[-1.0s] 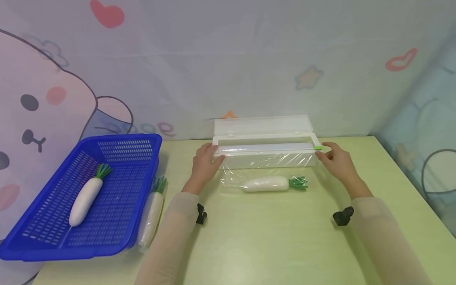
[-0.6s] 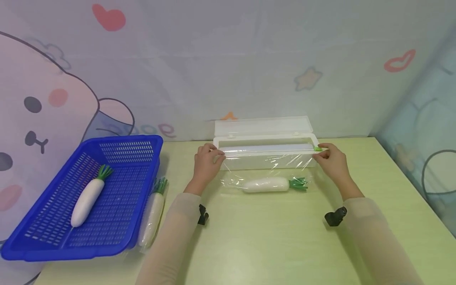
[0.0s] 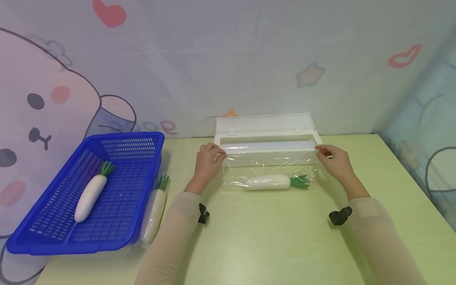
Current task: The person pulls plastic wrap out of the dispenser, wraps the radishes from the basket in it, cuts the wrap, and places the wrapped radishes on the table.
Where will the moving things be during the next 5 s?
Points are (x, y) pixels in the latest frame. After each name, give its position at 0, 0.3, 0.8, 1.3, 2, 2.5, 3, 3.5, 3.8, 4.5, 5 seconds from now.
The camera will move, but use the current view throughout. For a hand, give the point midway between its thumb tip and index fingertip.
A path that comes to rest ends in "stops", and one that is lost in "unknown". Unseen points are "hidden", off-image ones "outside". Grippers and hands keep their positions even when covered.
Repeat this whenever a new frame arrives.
clear plastic wrap sheet: (269, 169) (270, 170) (272, 176) (272, 180) (273, 185) stops
left hand: (225, 155) (225, 157) (225, 165) (224, 174) (226, 191) (225, 196) (225, 194) (225, 189) (225, 186) (236, 183) (234, 187)
right hand: (310, 150) (312, 153) (315, 162) (317, 172) (317, 187) (315, 192) (313, 192) (310, 189) (309, 187) (304, 178) (303, 180)

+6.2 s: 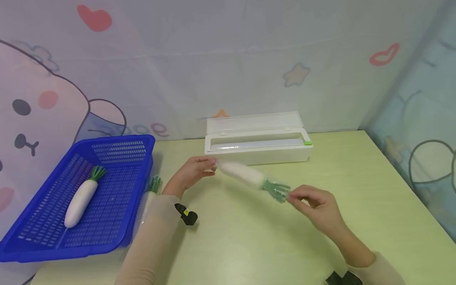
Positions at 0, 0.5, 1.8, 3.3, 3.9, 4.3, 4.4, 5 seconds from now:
white radish with green leaves: (251, 177) (233, 196) (201, 204) (157, 212) (160, 202) stops
clear plastic wrap sheet: (251, 177) (233, 198) (200, 205) (156, 213) (161, 206) (161, 206) (161, 206) hidden
left hand: (215, 162) (222, 157) (173, 228) (154, 245) (155, 244) (167, 222) (176, 206) (209, 151)
right hand: (282, 196) (237, 237) (232, 178) (175, 176) (177, 173) (197, 157) (210, 148) (267, 125)

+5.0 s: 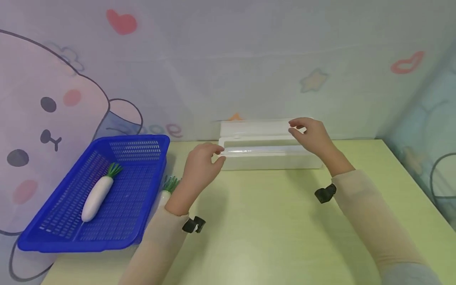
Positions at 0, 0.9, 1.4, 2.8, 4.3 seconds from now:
clear plastic wrap sheet: (265, 150) (269, 150) (269, 151) (267, 144) (270, 137)
left hand: (222, 153) (230, 151) (229, 152) (228, 138) (225, 122)
right hand: (284, 128) (304, 150) (304, 149) (302, 136) (309, 121)

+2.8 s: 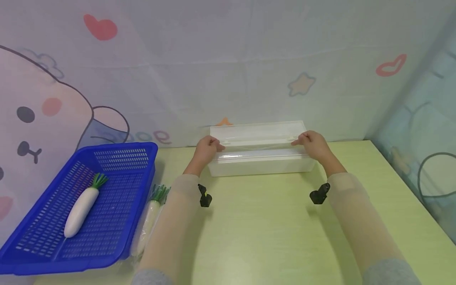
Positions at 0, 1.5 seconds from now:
left hand: (218, 143) (214, 127)
right hand: (292, 138) (298, 124)

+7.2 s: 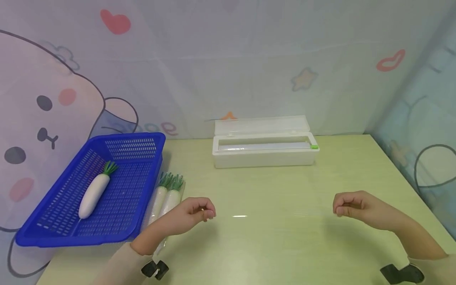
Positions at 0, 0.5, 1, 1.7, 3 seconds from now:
clear plastic wrap sheet: (271, 185) (268, 192) (268, 195) stops
left hand: (213, 211) (216, 225) (218, 231) (220, 228) (118, 138)
right hand: (330, 210) (316, 223) (313, 229) stops

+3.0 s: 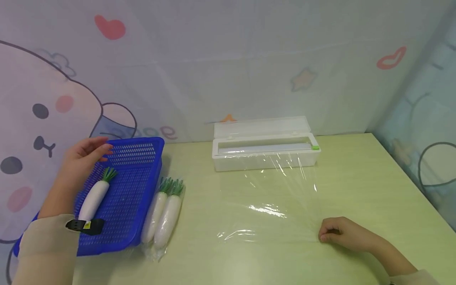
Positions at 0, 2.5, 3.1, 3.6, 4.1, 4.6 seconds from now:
white radish with green leaves: (95, 198) (102, 198) (103, 196) (102, 170) (123, 144) (175, 144)
left hand: (116, 144) (106, 188) (108, 186) (108, 163) (125, 141) (175, 144)

